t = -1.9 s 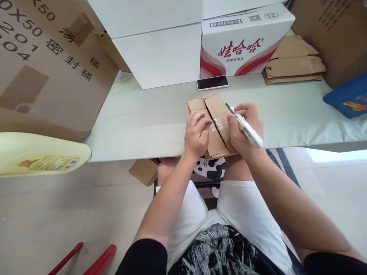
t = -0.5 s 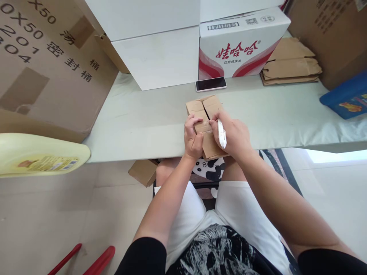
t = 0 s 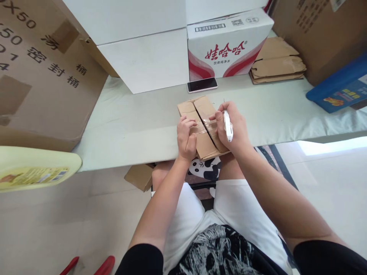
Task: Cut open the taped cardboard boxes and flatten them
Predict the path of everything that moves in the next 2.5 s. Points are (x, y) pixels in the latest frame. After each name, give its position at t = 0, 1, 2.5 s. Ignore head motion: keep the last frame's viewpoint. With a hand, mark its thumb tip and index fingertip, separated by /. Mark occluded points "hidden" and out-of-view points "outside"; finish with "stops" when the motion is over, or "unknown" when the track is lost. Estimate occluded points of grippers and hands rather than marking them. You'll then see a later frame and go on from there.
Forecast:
white utility knife: (228, 125) (219, 128) (215, 127)
left hand: (194, 134)/(197, 127) (220, 150)/(206, 125) (219, 150)/(209, 130)
right hand: (214, 112)/(213, 114) (210, 115)/(209, 115) (205, 119)/(206, 119)

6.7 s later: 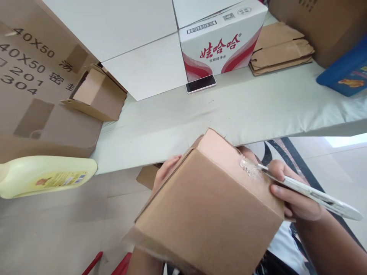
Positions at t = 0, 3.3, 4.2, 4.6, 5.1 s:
small brown cardboard box: (209, 206) (207, 177) (340, 63) (307, 52) (280, 43)
white utility knife: (313, 195) hidden outside (280, 123) (218, 124)

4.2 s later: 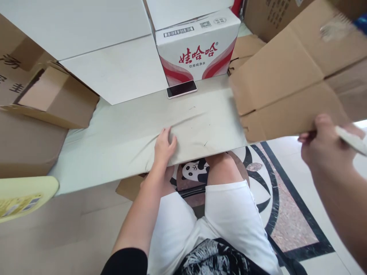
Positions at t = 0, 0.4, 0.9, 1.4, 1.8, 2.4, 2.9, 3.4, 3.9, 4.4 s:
small brown cardboard box: (301, 80) (276, 68) (254, 57) stops
small brown cardboard box: (60, 95) (60, 95) (60, 95) (60, 95) (60, 100) (57, 118) (167, 152) (175, 147) (178, 142) (183, 142)
white utility knife: (351, 140) (255, 135) (200, 133) (181, 142) (181, 143) (180, 142) (219, 132) (212, 140) (206, 135) (239, 137)
left hand: (175, 138)/(173, 129) (177, 139)/(176, 133) (177, 140)/(177, 134) (132, 134)/(133, 127) (49, 114)/(9, 99) (12, 135)/(6, 130) (110, 163)/(113, 165) (136, 163)/(137, 165) (151, 169)/(154, 152) (151, 171)/(161, 162)

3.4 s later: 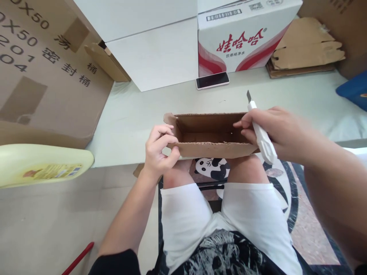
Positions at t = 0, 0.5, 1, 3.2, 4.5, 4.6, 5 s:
small brown cardboard box: (209, 136) (214, 132) (220, 132) (215, 125) (213, 128) stops
white utility knife: (261, 131) (257, 126) (300, 131) (247, 138) (243, 121) (244, 119) (251, 120)
left hand: (174, 146)/(177, 148) (188, 153)/(194, 137) (194, 154)/(198, 148) unknown
right hand: (243, 135)/(244, 132) (235, 150)/(249, 127) (259, 142)/(279, 130) (224, 148)/(237, 137) (218, 116)/(222, 112) (219, 113)/(224, 114) (222, 109)/(219, 116)

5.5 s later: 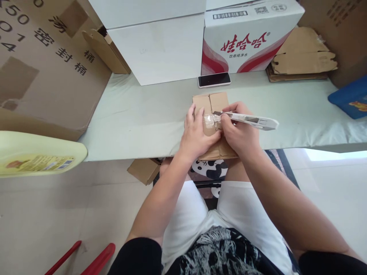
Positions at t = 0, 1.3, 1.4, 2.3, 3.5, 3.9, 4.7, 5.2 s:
small brown cardboard box: (213, 126) (213, 127) (213, 127) (213, 126) (209, 112) (218, 95) (196, 87) (196, 92)
white utility knife: (249, 121) (247, 117) (245, 117) (249, 115) (250, 109) (251, 94) (233, 104) (228, 103)
left hand: (221, 132)/(206, 109) (205, 123)/(205, 108) (206, 123)/(205, 108) (205, 123)/(206, 108) (201, 104)/(196, 86) (223, 114)/(210, 80) (165, 104)/(161, 96) (170, 107)/(170, 101)
right hand: (223, 116)/(224, 115) (222, 118)/(221, 120) (221, 118)/(221, 120) (222, 123)/(223, 128) (240, 88)/(236, 90) (235, 79)/(238, 74) (223, 100)/(225, 102) (216, 99)/(226, 96)

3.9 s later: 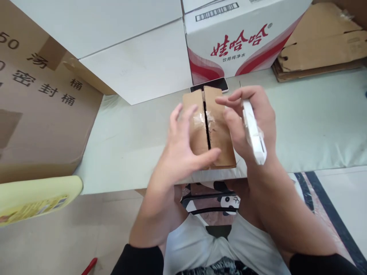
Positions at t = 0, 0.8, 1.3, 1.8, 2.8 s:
small brown cardboard box: (208, 128) (186, 108) (187, 113) (179, 112) (183, 123)
white utility knife: (253, 131) (234, 122) (226, 124) (220, 128) (225, 126)
left hand: (218, 152)/(196, 107) (152, 131)/(147, 122) (160, 132)/(159, 123) (160, 132)/(155, 111) (166, 146)/(161, 121)
right hand: (228, 108)/(231, 103) (220, 118)/(224, 119) (210, 122)/(224, 114) (207, 128)/(220, 119) (208, 128)/(215, 110)

